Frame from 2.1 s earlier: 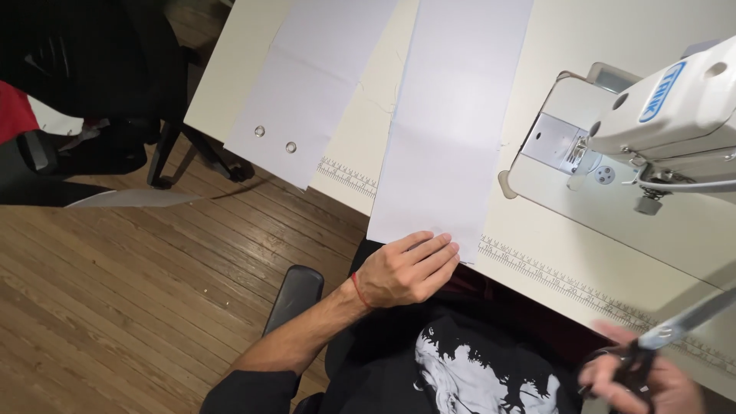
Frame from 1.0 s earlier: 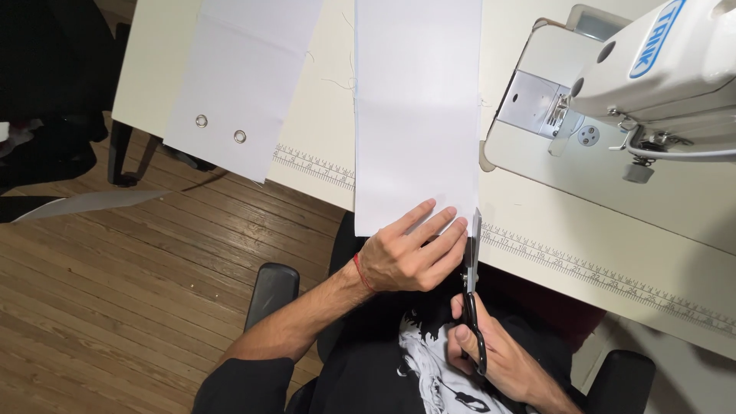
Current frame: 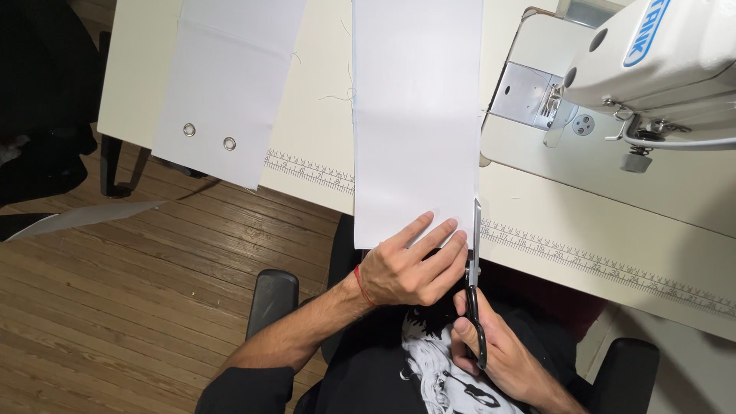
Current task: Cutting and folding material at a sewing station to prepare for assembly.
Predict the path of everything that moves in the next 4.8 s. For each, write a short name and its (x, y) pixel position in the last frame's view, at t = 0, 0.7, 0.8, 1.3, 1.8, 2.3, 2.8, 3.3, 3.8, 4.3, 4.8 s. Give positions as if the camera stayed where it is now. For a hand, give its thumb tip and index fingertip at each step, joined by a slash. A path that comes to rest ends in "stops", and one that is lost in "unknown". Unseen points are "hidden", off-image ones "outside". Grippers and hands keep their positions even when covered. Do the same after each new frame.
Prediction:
black-handled fabric scissors: (473, 274) (480, 271) (482, 271) (478, 265) (477, 249) (482, 234) (486, 216) (488, 201) (489, 192) stops
white fabric panel with two eyelets: (416, 108) (425, 111) (428, 109) (431, 107) (436, 105) (438, 103) (438, 107) stops
left hand: (460, 256)/(463, 248) (464, 255)/(466, 250) (464, 256)/(469, 250) (473, 279)/(472, 246) (468, 271)/(467, 250) (472, 277)/(470, 247) (469, 273)/(470, 245) (462, 272)/(477, 244) (467, 276)/(475, 247) (464, 273)/(477, 246) (463, 265)/(474, 246)
right hand: (454, 317)/(460, 323) (469, 314)/(471, 328) (474, 313)/(473, 329) (460, 311)/(456, 317) (455, 292)/(460, 305) (460, 273)/(442, 268) (462, 255)/(457, 271) (466, 238)/(463, 258) (468, 225)/(463, 250) (470, 232)/(459, 254) (473, 229)/(457, 246)

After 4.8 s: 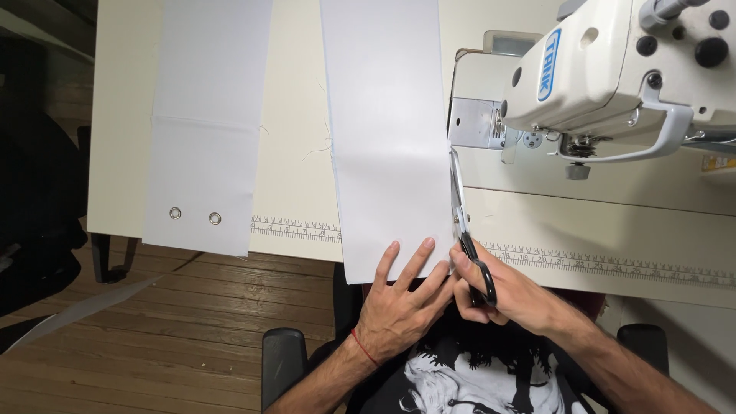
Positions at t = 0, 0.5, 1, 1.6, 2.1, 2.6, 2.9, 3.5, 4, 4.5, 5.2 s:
black-handled fabric scissors: (461, 221) (459, 221) (484, 281) (606, 268) (520, 298) (465, 348) (429, 378) (372, 297) (353, 281) stops
white fabric panel with two eyelets: (390, 152) (386, 157) (382, 146) (377, 153) (372, 142) (394, 106) (376, 165) (354, 167) (333, 170) stops
thin white fabric offcut: hidden hidden (450, 274) (450, 274) (450, 274) (411, 266) (361, 268) (344, 252) (345, 256) (347, 258) (350, 258)
left hand: (451, 291)/(457, 271) (436, 287)/(452, 274) (385, 264)/(396, 245) (415, 319)/(379, 272) (397, 204)/(404, 217) (374, 210)/(383, 206) (338, 226)/(343, 219) (337, 252)/(342, 256) (333, 252)/(336, 258) stops
right hand: (450, 257)/(443, 273) (454, 256)/(459, 279) (493, 327)/(498, 326) (607, 321)/(611, 286) (524, 357)/(524, 332) outside/(460, 393) outside (423, 328)/(438, 330) (401, 320)/(415, 317) (396, 319)/(411, 311) (395, 317)/(421, 306)

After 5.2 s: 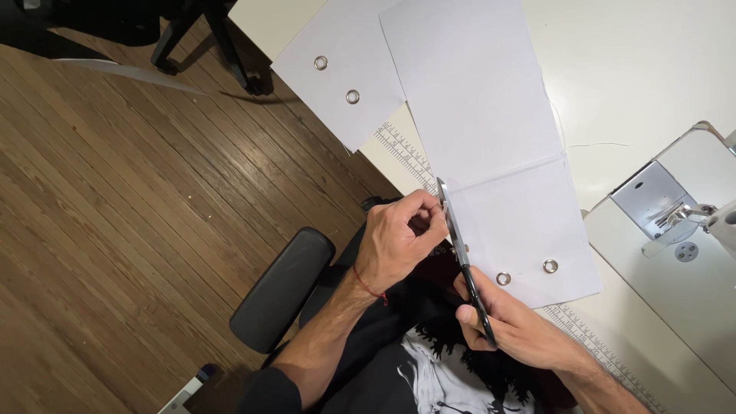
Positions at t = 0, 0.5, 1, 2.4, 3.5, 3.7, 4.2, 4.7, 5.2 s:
black-handled fabric scissors: (460, 251) (595, 356) outside outside stops
white fabric panel with two eyelets: (484, 136) (492, 138) (492, 138) (494, 282) (493, 279) (492, 275) stops
thin white fabric offcut: (445, 227) (438, 190) hidden outside hidden hidden hidden hidden hidden
left hand: (442, 214)/(437, 219) (467, 138)/(463, 165) outside (610, 243)/(650, 210) (603, 278)/(648, 221) (595, 289)/(658, 234) (597, 296)/(658, 232) (587, 294)/(655, 230) (583, 297)/(654, 235)
right hand: (458, 308)/(474, 313) (596, 407)/(573, 363) (695, 411)/(715, 390) (538, 323)/(565, 302) (539, 320)/(562, 304) (606, 325)/(631, 312) (719, 286)/(729, 269) outside outside

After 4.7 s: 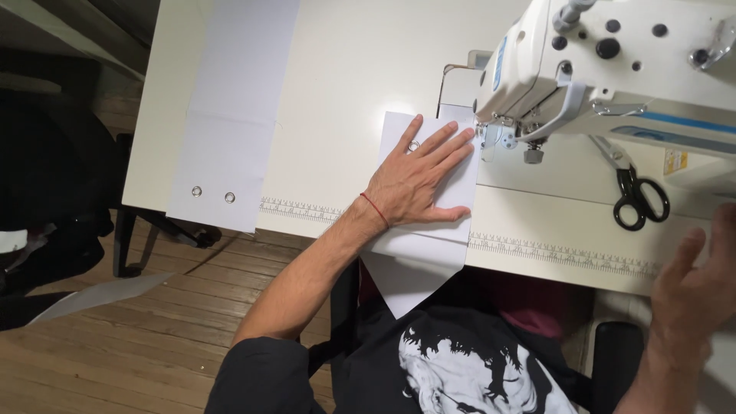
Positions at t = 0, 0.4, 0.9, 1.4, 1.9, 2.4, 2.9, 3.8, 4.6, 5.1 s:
white fabric panel with two eyelets: (420, 245) (418, 244) (418, 245) (420, 237) (419, 247) (420, 242) (424, 229) (423, 213) (427, 198) (429, 190)
left hand: (469, 213)/(472, 144) (467, 217)/(472, 147) (467, 217)/(471, 147) (471, 215)/(473, 135) (462, 231)/(469, 152) (462, 228)/(469, 146) (463, 218)/(470, 135) (465, 202)/(473, 117) (467, 185)/(472, 102) (470, 176)/(476, 92)
right hand: (702, 230)/(725, 207) (685, 230)/(715, 209) (613, 245)/(647, 230) (441, 287)/(439, 273) (448, 297)/(466, 312) (446, 300)/(462, 311) (458, 294)/(474, 301) (447, 258)/(452, 239) (448, 258)/(454, 240) (453, 254)/(463, 227)

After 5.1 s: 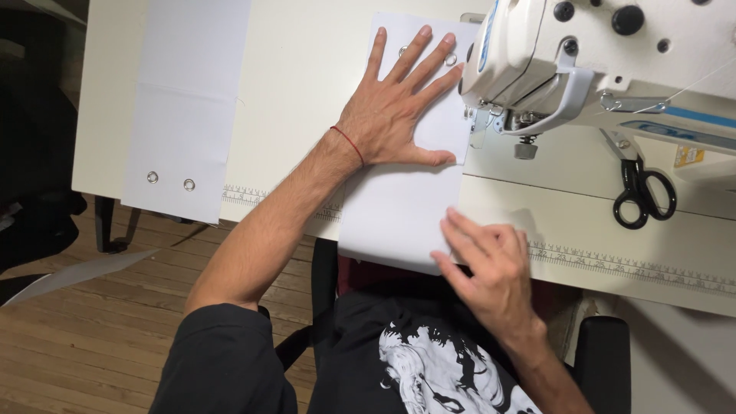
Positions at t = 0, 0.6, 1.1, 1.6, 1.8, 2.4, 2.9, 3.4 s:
white fabric panel with two eyelets: (407, 182) (409, 164) (409, 153) (406, 142) (404, 138) (408, 126) (406, 126) (415, 125)
left hand: (456, 164)/(466, 65) (461, 148)/(472, 46) (460, 136)/(472, 35) (460, 121)/(471, 23) (461, 115)/(471, 17) (458, 102)/(474, 6) (464, 93)/outside (417, 57)/outside
right hand: (433, 252)/(445, 222) (435, 228)/(452, 192) (477, 237)/(500, 202) (655, 221)/(727, 206) unknown

